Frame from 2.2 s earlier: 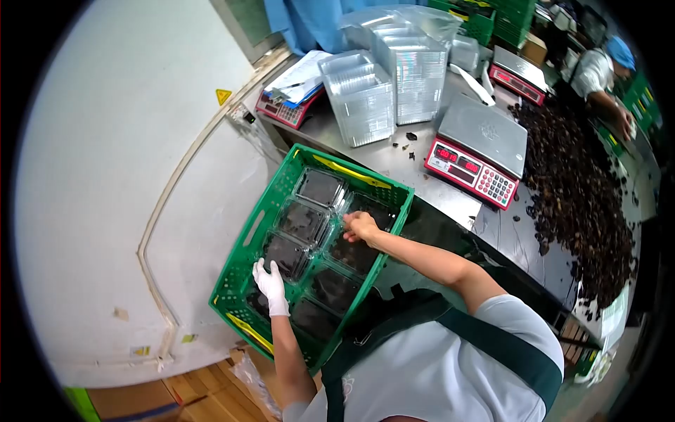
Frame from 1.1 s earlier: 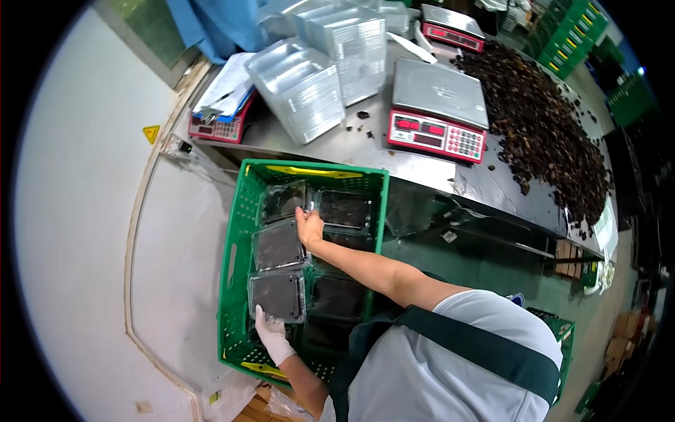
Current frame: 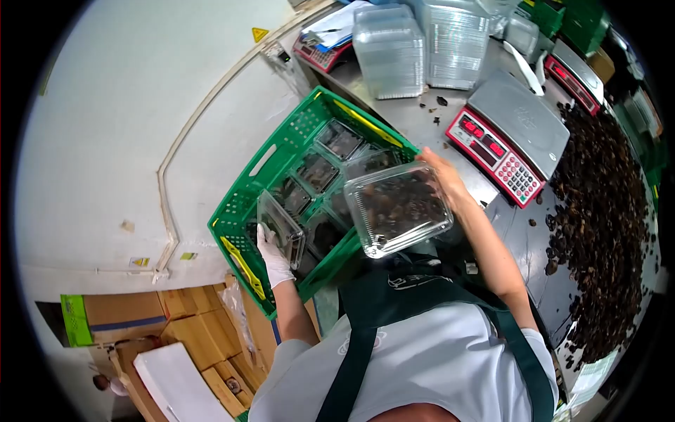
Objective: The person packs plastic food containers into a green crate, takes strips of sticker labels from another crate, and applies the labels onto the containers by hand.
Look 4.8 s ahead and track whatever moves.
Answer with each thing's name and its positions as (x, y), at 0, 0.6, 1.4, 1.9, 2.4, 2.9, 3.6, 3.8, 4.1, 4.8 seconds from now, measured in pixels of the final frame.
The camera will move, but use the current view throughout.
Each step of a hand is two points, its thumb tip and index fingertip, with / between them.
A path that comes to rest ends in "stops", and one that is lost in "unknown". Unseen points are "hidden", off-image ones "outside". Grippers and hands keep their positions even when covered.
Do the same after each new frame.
green plastic crate with yellow handles: (311, 200) (311, 200) (311, 200) (311, 200) (311, 200) (311, 200) (311, 200) (311, 200) (311, 200) (301, 211)
clear container of dark food: (281, 229) (287, 227) (305, 219) (307, 217) (293, 192) (529, 222) (577, 206) (583, 192) (581, 192) hidden
clear container of dark food: (399, 208) (334, 214) (338, 176) (327, 161) (316, 119) (583, 213) (596, 244) (596, 244) (596, 244) hidden
clear container of dark food: (371, 169) (372, 169) (357, 208) (353, 227) (335, 192) (534, 237) (568, 242) (568, 242) (568, 242) hidden
left hand: (260, 227)/(271, 219) (267, 225)/(279, 217) (281, 214)/(294, 209) (294, 217)/(308, 213) (274, 189)/(294, 181) (521, 196)/(527, 196) (581, 180)/(579, 185) (579, 199)/(582, 173) (540, 197)/(542, 186) (260, 326)/(255, 323)
right hand: (426, 147)/(417, 161) (342, 184)/(354, 187) (349, 175)/(357, 179) (330, 179)/(342, 185) (328, 141)/(331, 146) (573, 239)/(566, 241) (589, 272)/(582, 274) (583, 278)/(586, 279) (577, 247)/(579, 242) (335, 185)/(333, 178)

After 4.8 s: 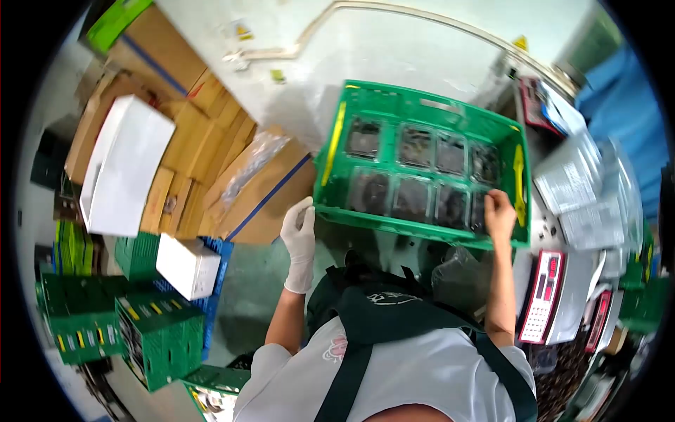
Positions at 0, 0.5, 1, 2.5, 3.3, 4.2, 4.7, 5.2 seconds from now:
green plastic crate with yellow handles: (422, 169) (418, 170) (429, 169) hidden (194, 294) (190, 289) (203, 287) (195, 288)
left hand: (313, 209)/(311, 201) (298, 214)/(296, 209) (300, 248)/(296, 246) unknown
right hand: (490, 199)/(493, 193) (432, 162)/(434, 159) (503, 129)/(512, 122) unknown

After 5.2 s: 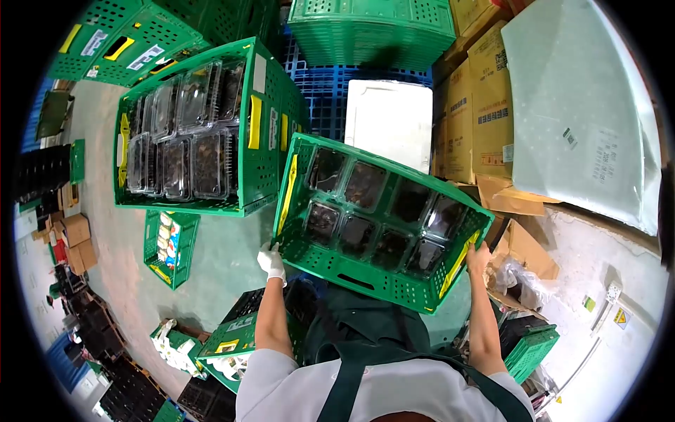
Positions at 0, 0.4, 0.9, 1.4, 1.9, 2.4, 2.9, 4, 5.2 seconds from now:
green plastic crate with yellow handles: (380, 219) (374, 224) (386, 222) (405, 205) (386, 180) (391, 176) (387, 180) (374, 186) (374, 186)
strip of sticker labels: hidden hidden hidden hidden hidden hidden hidden (297, 412) outside
left hand: (277, 244)/(271, 242) (270, 246)/(264, 243) (278, 230)/(272, 226) (305, 171)/(303, 164) (342, 168)/(342, 163) (315, 294)/(314, 288) (314, 337)/(312, 331) (297, 416)/(295, 413) outside
right hand: (471, 243)/(477, 243) (467, 244)/(472, 243) (470, 262)/(476, 263) (477, 274)/(481, 273) (462, 245)/(464, 246) (440, 256)/(440, 256) (445, 263)/(447, 265) (296, 350)/(298, 343) (273, 383)/(269, 377)

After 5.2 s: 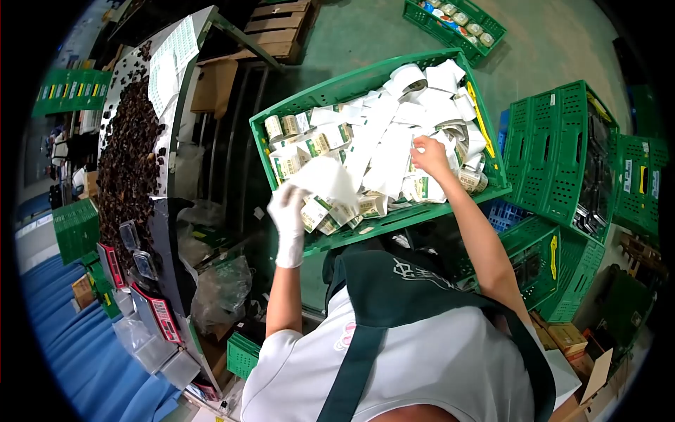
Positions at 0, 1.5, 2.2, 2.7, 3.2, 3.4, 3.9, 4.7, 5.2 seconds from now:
strip of sticker labels: (325, 181) (516, 172) (607, 154) (604, 202) (637, 217) (643, 234) (626, 236) (618, 254) (618, 263)
left hand: (301, 190)/(302, 181) (510, 137)/(540, 138) unknown
right hand: (413, 150)/(415, 144) (508, 174)/(506, 167) (500, 178)/(500, 167) (602, 186)/(625, 164) (638, 233)/(638, 207) (618, 290)/(628, 257) (575, 324)/(580, 317) (592, 343)/(594, 341) (592, 352)/(593, 350)

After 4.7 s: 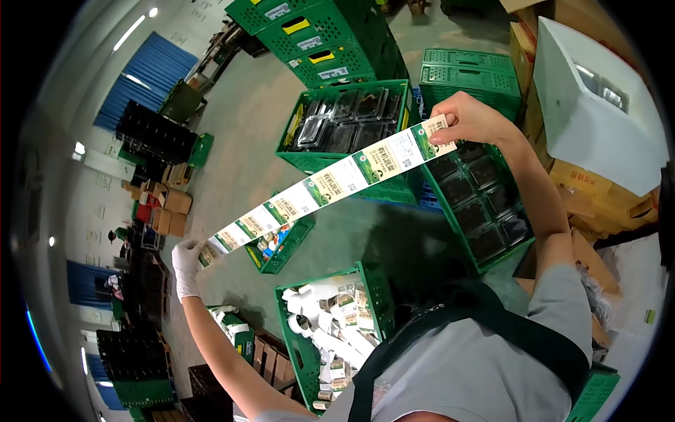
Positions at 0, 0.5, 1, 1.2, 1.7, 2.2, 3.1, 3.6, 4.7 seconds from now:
strip of sticker labels: (322, 188) (333, 176) (406, 212) (426, 196) (478, 176) (479, 178) (470, 186) (461, 173) (453, 199)
left hand: (201, 243)/(196, 243) (214, 231)/(210, 232) (342, 198)/(330, 171) (442, 188)/(437, 168) (475, 191)/(474, 187) (478, 182)/(480, 178) (461, 193)/(465, 192) (466, 189)/(470, 185) (450, 200)/(451, 198)
right hand: (435, 142)/(436, 136) (446, 133)/(447, 126) (452, 136)/(454, 130) (452, 145)/(449, 137) (489, 145)/(486, 135) (486, 174)/(485, 166) (486, 170)/(486, 173) (468, 176)/(470, 168) (469, 144)/(474, 145)

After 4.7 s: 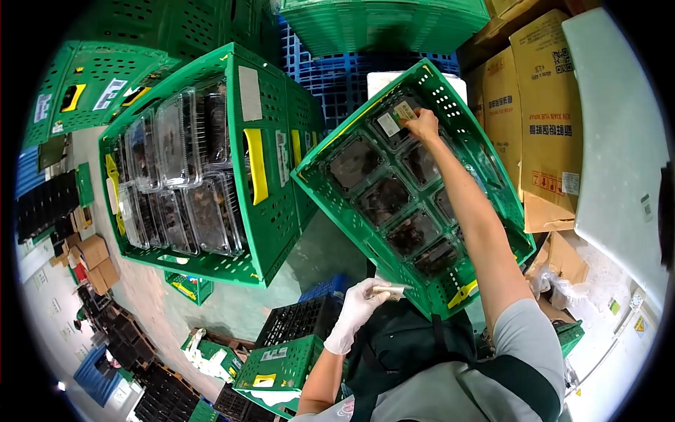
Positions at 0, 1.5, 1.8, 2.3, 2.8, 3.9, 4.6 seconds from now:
strip of sticker labels: (392, 291) (406, 260) (416, 256) (428, 260) (432, 279) (445, 282) (440, 283)
green and white sticker label: hidden hidden hidden (442, 233) (464, 198) stops
green and white sticker label: hidden hidden hidden hidden hidden (447, 261) (476, 230)
left hand: (388, 297)/(388, 286) (406, 261)/(403, 249) (412, 250)/(413, 242) (432, 255)/(423, 247) (436, 272)/(438, 262) (452, 275)/(442, 268) (441, 279)/(443, 271)
right hand: (401, 121)/(409, 116) (427, 159)/(441, 151) (432, 182)/(442, 183) (452, 229)/(451, 232) (463, 199)/(477, 197) (470, 261)/(469, 260) (472, 244)/(479, 241)

